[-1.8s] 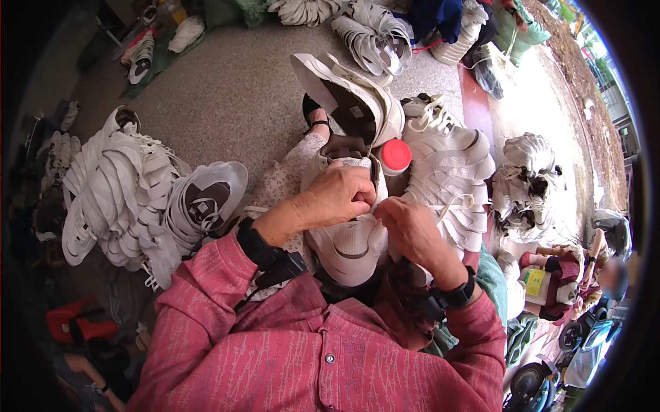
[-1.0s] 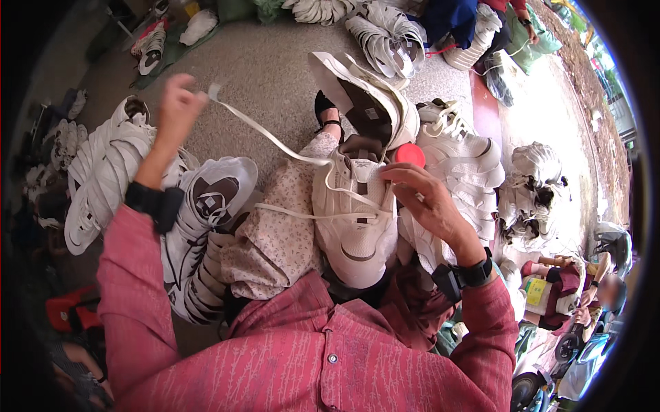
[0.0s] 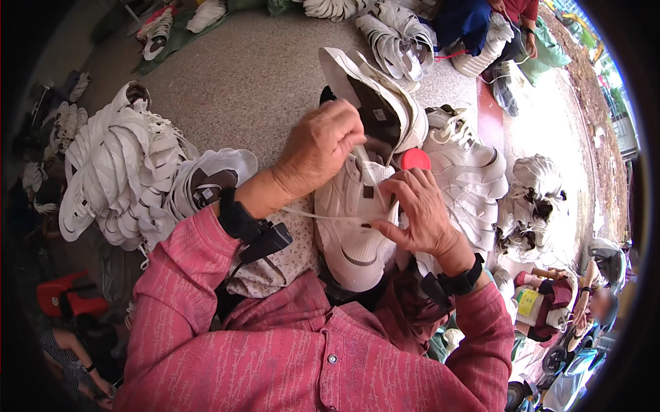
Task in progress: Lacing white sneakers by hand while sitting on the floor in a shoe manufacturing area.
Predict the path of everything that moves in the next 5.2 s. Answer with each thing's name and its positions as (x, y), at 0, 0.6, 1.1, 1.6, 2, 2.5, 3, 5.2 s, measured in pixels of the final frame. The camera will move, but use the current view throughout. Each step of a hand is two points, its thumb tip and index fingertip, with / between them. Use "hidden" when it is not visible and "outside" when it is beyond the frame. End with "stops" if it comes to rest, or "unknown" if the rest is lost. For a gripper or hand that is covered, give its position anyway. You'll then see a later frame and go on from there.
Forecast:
white shoelace: (369, 196) (351, 214) (371, 213) (360, 211) (329, 225) (350, 215) (280, 215) (407, 205)
left hand: (361, 137)/(354, 130) (279, 184)/(298, 185) (172, 109)/(183, 109) (110, 133)/(117, 124) (297, 181)/(304, 188) (335, 212)/(333, 210) (349, 207)/(340, 212) (407, 259)/(411, 248)
right hand: (382, 214)/(388, 189) (377, 180)/(379, 178) (563, 225)/(561, 211) (456, 214)/(458, 200) (366, 224)/(365, 213) (364, 231)/(365, 206) (376, 220)/(362, 202) (589, 197)/(587, 185)

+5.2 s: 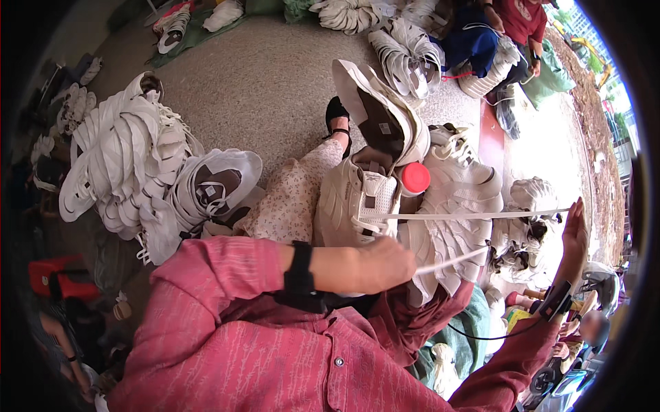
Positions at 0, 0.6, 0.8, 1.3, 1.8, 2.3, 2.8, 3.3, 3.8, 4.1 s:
white sneaker upper: (356, 214) (356, 214) (356, 214) (359, 230) (358, 233) (357, 234) (356, 228) stops
white shoelace: (402, 216) (363, 210) (365, 215) (380, 220) (381, 226) (381, 227) (370, 219) (354, 214) (367, 215) (367, 217)
left hand: (400, 267)/(404, 257) (238, 201)/(228, 201) (350, 195)/(357, 190) (378, 212)/(379, 205) (381, 214)/(382, 207) (380, 217)/(382, 210) (357, 155)/(352, 152) (249, 156)/(250, 154) (356, 210)/(361, 196) (372, 207)/(361, 197)
right hand: (582, 214)/(580, 203) (483, 184)/(478, 178) (409, 213)/(402, 213) (393, 224)/(391, 220) (400, 220)/(396, 221) (398, 212)/(404, 191) (395, 221)/(401, 203) (400, 200)/(400, 195) (394, 224)/(392, 217) (391, 225)/(398, 222)

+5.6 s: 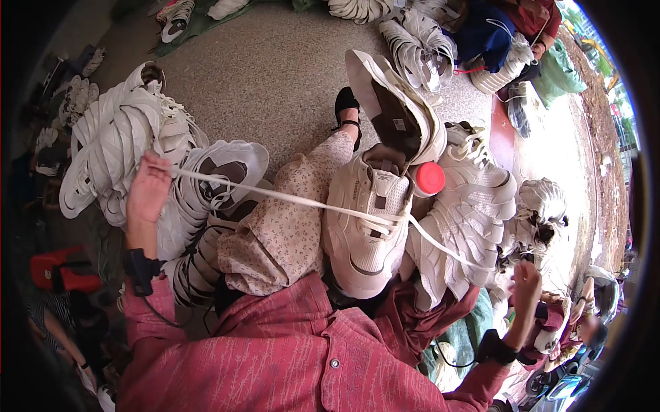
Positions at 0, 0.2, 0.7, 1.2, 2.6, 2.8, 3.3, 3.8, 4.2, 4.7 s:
white shoelace: (371, 217) (365, 218) (358, 211) (356, 209) (378, 221) (384, 215) (396, 210) (411, 216) (404, 216) (366, 208)
left hand: (147, 155)/(155, 149) (110, 161)/(119, 146) (348, 208)/(344, 211) (347, 214)/(336, 220) (355, 220)/(356, 209) (363, 230)/(359, 215) (345, 237)/(350, 222) (384, 220)/(390, 204) (352, 177)/(345, 200) (96, 128)/(96, 127)
right hand: (520, 266)/(516, 267) (452, 236)/(443, 239) (362, 225)/(365, 223) (360, 225)/(364, 221) (403, 186)/(395, 179) (416, 163)/(411, 161) (560, 168)/(559, 163) (598, 185)/(598, 178) (572, 181)/(567, 176) (413, 239)/(410, 250)

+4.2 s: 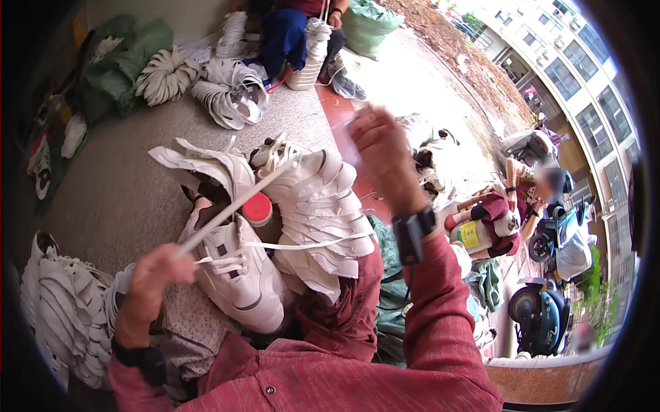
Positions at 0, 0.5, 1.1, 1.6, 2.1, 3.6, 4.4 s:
white shoelace: (229, 255) (223, 263) (228, 261) (234, 258) (224, 262) (240, 261) (270, 235)
right hand: (378, 106)/(369, 107) (262, 264)/(276, 271) (448, 180)/(443, 179) (296, 227)/(291, 222) (239, 250)/(234, 245) (250, 250)/(245, 242) (387, 146)/(381, 145)

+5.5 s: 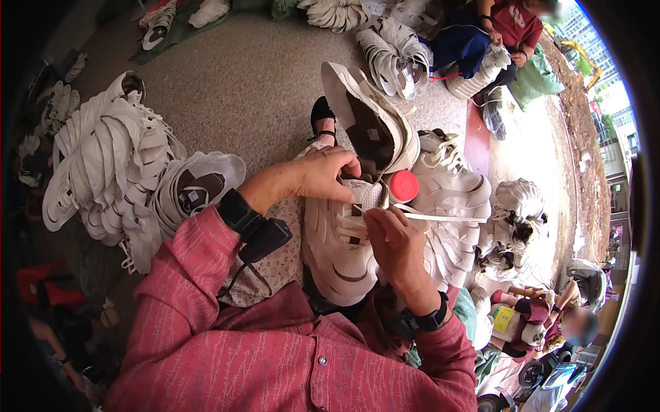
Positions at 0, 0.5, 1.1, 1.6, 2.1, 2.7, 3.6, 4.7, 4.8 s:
white shoelace: (361, 219) (359, 220) (361, 219) (362, 220) (361, 221) (364, 223) (337, 210) (359, 219) (357, 219)
left hand: (349, 201)/(355, 172) (356, 208)/(363, 181) (384, 198)/(380, 187) (382, 193)/(374, 180) (388, 195)/(378, 181) (353, 217)/(355, 205) (157, 176)/(154, 170) (340, 217)/(345, 204) (339, 218)/(343, 205)
right hand: (370, 223)/(371, 216) (367, 225)/(372, 222) (368, 223)/(367, 219) (373, 220)/(375, 215) (374, 215)/(379, 212) (377, 190)/(369, 185) (378, 178)/(371, 172) (375, 222)/(375, 214) (373, 222)/(374, 214)

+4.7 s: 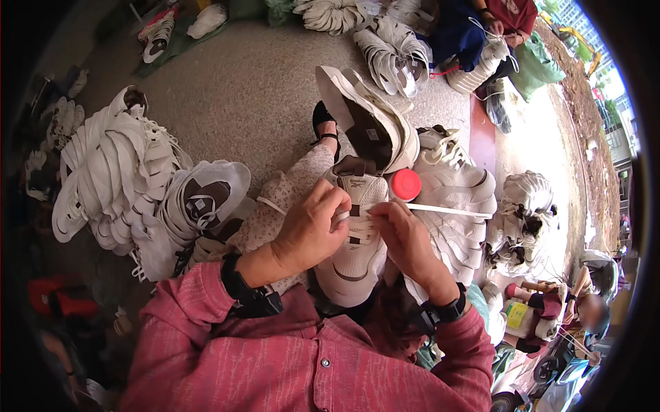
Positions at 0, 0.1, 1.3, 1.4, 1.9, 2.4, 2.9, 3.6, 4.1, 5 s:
left hand: (341, 219)/(345, 205) (340, 220)/(343, 206) (350, 185)/(348, 160) (355, 188)/(354, 163) (357, 194)/(363, 173) (346, 190)/(345, 174) (326, 225)/(320, 220) (345, 203)/(353, 196) (365, 210)/(364, 203) (364, 216)/(365, 208)
right hand: (377, 222)/(376, 213) (374, 222)/(375, 214) (369, 202)/(373, 176) (370, 205)/(371, 180) (383, 194)/(378, 167) (402, 218)/(398, 218) (482, 215)/(470, 207) (512, 253)/(511, 244) (388, 224)/(386, 220) (384, 219)/(380, 224)

